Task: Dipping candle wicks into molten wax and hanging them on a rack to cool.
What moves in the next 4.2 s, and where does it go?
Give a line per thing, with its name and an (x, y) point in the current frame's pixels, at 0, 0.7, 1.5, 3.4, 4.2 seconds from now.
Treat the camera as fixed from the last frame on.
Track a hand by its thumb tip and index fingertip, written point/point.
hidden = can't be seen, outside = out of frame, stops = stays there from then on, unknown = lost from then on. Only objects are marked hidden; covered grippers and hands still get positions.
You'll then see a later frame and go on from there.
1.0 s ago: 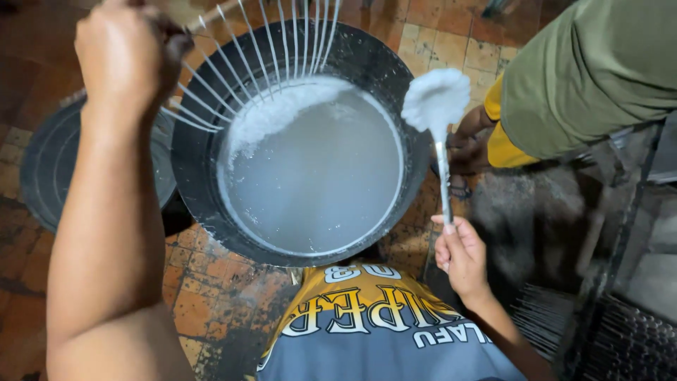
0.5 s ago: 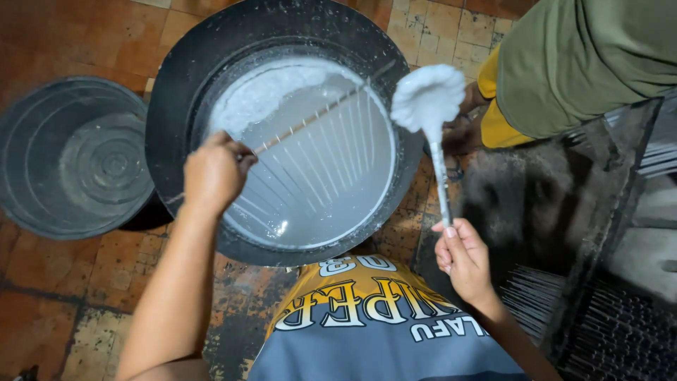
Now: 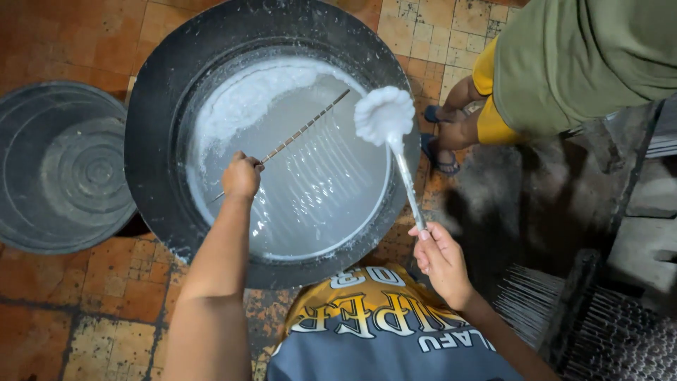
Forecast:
wooden rod with hanging candle wicks: (280, 146) (279, 147) (276, 144) hidden (208, 150)
wax-coated metal ladle: (396, 148) (390, 129) (404, 136) (422, 142) (436, 237)
right hand: (424, 234)/(410, 235) (421, 212)/(409, 215) (432, 218)/(422, 222) (445, 232)/(433, 234) (414, 328)/(404, 322)

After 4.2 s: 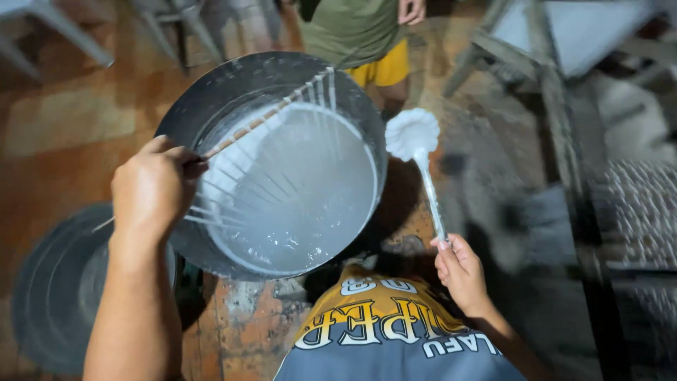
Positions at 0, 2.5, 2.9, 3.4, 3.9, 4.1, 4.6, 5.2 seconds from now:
wooden rod with hanging candle wicks: (220, 147) outside outside outside outside outside outside outside
wax-coated metal ladle: (422, 163) outside outside outside outside outside outside outside
left hand: (199, 166)/(200, 164) outside outside outside outside outside outside (673, 364)/(658, 365)
right hand: (443, 245)/(433, 248) outside outside outside outside outside outside outside

